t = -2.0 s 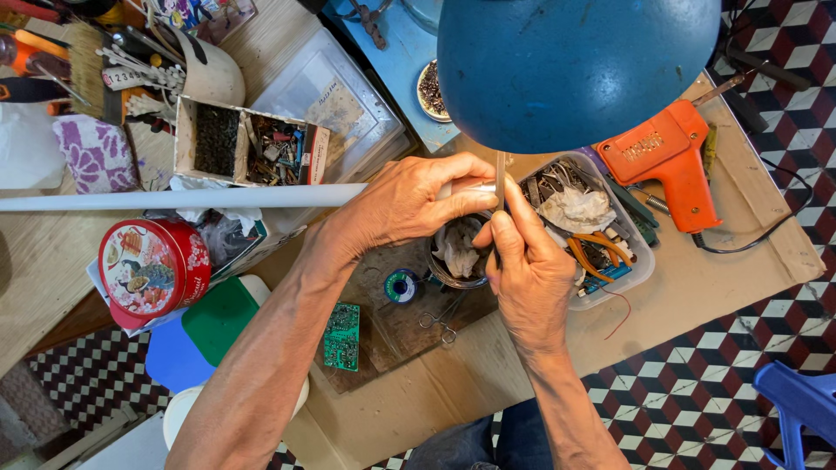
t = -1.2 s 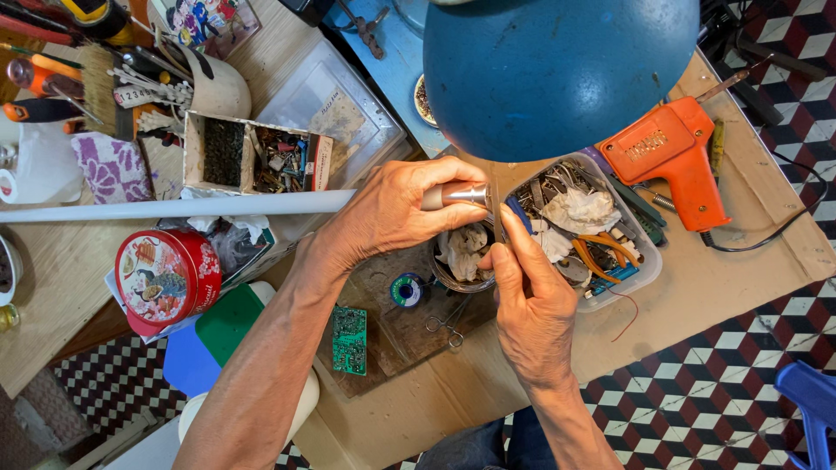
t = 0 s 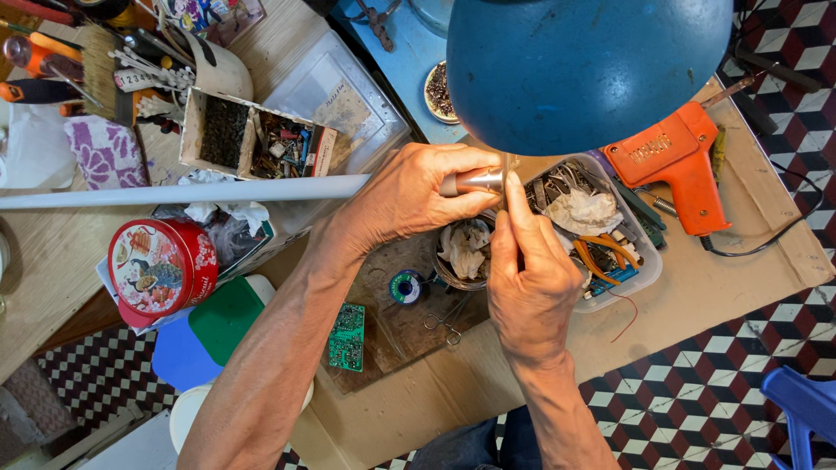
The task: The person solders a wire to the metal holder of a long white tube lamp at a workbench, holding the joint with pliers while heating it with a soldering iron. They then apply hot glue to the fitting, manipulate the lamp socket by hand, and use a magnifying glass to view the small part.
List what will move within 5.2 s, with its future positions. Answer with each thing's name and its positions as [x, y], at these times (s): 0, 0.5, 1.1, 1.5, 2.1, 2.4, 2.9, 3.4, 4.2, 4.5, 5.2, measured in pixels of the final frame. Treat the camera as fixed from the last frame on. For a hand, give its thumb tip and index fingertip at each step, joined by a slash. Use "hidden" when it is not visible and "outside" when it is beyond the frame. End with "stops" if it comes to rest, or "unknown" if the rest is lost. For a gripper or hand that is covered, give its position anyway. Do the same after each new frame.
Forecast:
long white tube lamp: [235, 192] [246, 190] [246, 189] [244, 195] [253, 192] [253, 200] [251, 201] [252, 206] [247, 216] stops
thin metal file: [504, 189] [506, 194] [509, 189] [506, 196] [508, 189] [513, 190] [543, 207] [511, 226] [522, 215] [510, 217] [508, 229]
left hand: [491, 199]/[498, 157] [493, 194]/[507, 156] [487, 190]/[496, 157] [488, 202]/[497, 163] [490, 195]/[499, 161] [495, 207]/[504, 173] [503, 206]/[508, 169] [500, 204]/[507, 164] [495, 220]/[501, 190] [497, 224]/[502, 194] [498, 224]/[500, 198]
right hand: [498, 232]/[511, 186] [505, 239]/[516, 195] [504, 221]/[516, 174] [502, 232]/[513, 186] [506, 225]/[518, 179] [511, 224]/[522, 178] [543, 233]/[551, 189] [518, 247]/[512, 204] [521, 250]/[523, 204] [518, 246]/[515, 205] [516, 259]/[513, 220]

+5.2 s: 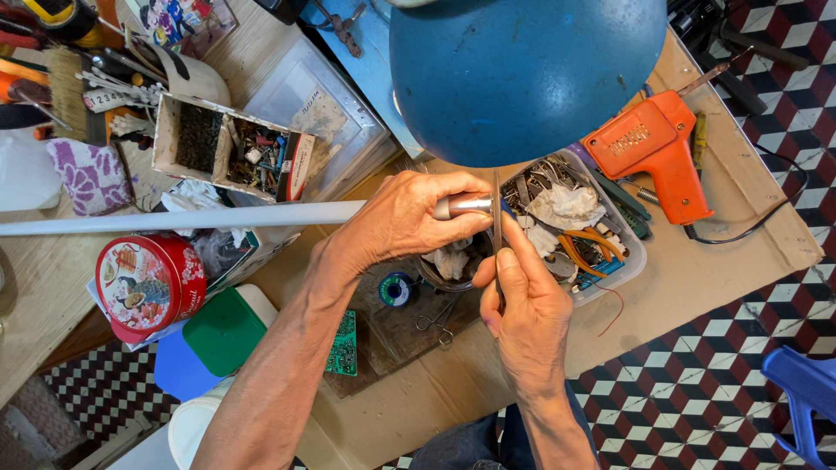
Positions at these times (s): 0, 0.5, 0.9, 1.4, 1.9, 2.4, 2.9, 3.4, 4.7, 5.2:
long white tube lamp: [232, 218] [227, 218] [232, 213] [234, 204] [231, 200] [233, 200] [237, 199] [237, 206] [242, 217] [228, 213]
thin metal file: [496, 225] [492, 227] [497, 221] [495, 220] [494, 217] [501, 216] [503, 218] [502, 213] [564, 234] [564, 234]
left hand: [485, 221]/[488, 193] [481, 221]/[477, 194] [484, 217]/[477, 190] [489, 198]/[481, 176] [488, 189]/[479, 174] [489, 201]/[482, 172] [493, 206]/[486, 171] [494, 212]/[488, 184] [491, 225]/[487, 219] [467, 250]/[462, 194]
right hand: [504, 255]/[502, 216] [496, 255]/[494, 214] [503, 250]/[501, 208] [495, 246]/[502, 203] [493, 251]/[502, 207] [503, 247]/[508, 205] [507, 252]/[511, 208] [502, 247]/[509, 202] [534, 312]/[533, 296] [455, 297]/[466, 301]

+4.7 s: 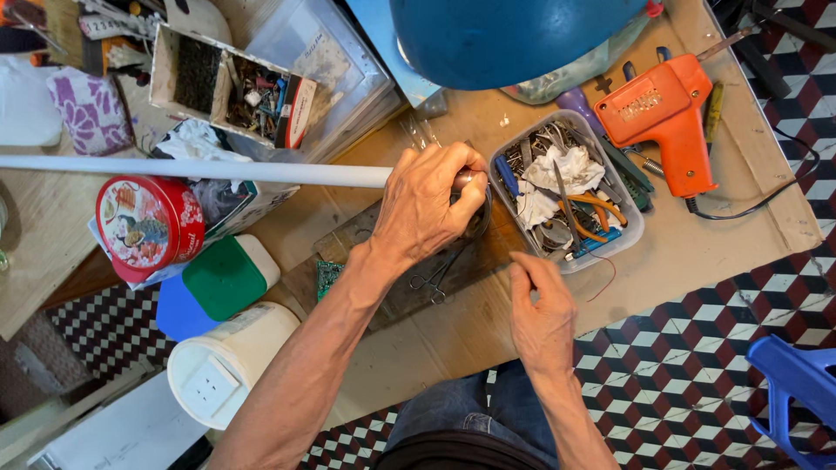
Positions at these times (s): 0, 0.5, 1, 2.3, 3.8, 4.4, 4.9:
long white tube lamp: [229, 170] [216, 165] [200, 143] stops
scissor-like metal locking pliers: [438, 277] [432, 267] [468, 286] [472, 236] [484, 270] [477, 242] [475, 232]
orange soldering gun: [664, 111] [664, 111] [664, 111] [664, 111] [664, 111] [664, 111] [647, 77]
left hand: [479, 182]/[475, 176] [454, 207]/[450, 147] [446, 287]/[437, 270] [491, 250]/[490, 229] [476, 204]/[489, 186] [482, 178]/[483, 167] [478, 202]/[474, 189]
right hand: [519, 273]/[519, 257] [443, 261]/[454, 265] [470, 272]/[475, 280] [493, 223]/[484, 213] [724, 256]/[711, 227] [693, 280]/[687, 255] [650, 135]/[703, 74]

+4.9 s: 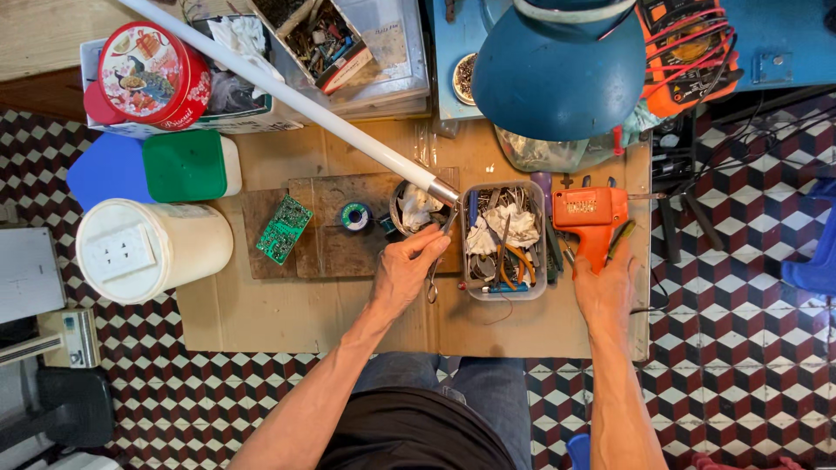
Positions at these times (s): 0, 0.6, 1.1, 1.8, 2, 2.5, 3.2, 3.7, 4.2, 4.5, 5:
orange soldering gun: [590, 215] [613, 232] [577, 275] [545, 155] [543, 159] [542, 157] [547, 158] [578, 252] [552, 295] [546, 292] [541, 289]
right hand: [577, 254]/[624, 232] [609, 264]/[673, 239] [543, 276]/[566, 259] [510, 174]/[604, 136] [513, 174]/[588, 134] [516, 180]/[553, 147] [517, 178]/[577, 139] [540, 258]/[542, 261] [507, 300]/[518, 290] [506, 299]/[514, 292] [501, 304]/[502, 305]

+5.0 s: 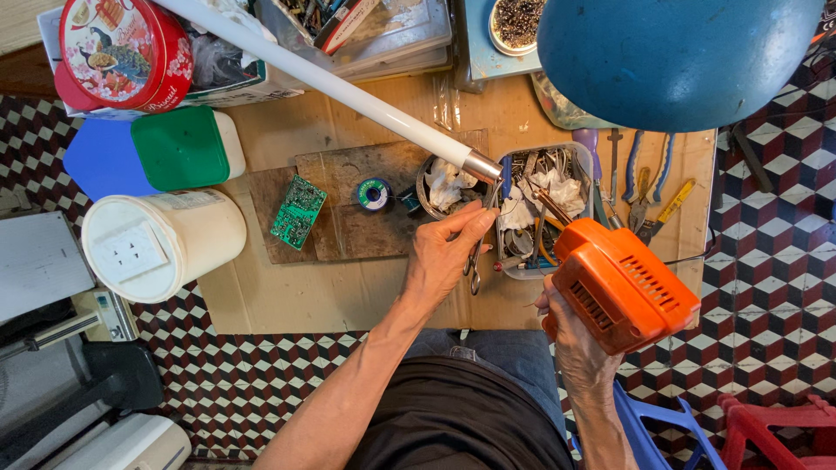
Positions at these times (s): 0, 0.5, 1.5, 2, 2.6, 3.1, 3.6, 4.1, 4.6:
long white tube lamp: [324, 82] [324, 82] [324, 82] [246, 37] outside outside outside outside outside
scissor-like metal locking pliers: [477, 248] [479, 248] [467, 255] [443, 235] [435, 169] [436, 162] stops
orange soldering gun: [619, 287] [616, 282] [608, 286] [603, 284] [598, 246] [598, 227] stops
left hand: [487, 218]/[494, 209] [488, 216]/[492, 204] [464, 230]/[475, 226] [453, 169]/[460, 178] [451, 72]/[467, 101] [450, 66]/[461, 94] [455, 68]/[468, 95] stops
right hand: [550, 286]/[550, 286] [547, 285]/[549, 282] [542, 288]/[544, 284] [534, 304]/[531, 274] [525, 244]/[523, 243] [528, 228]/[530, 222] stops

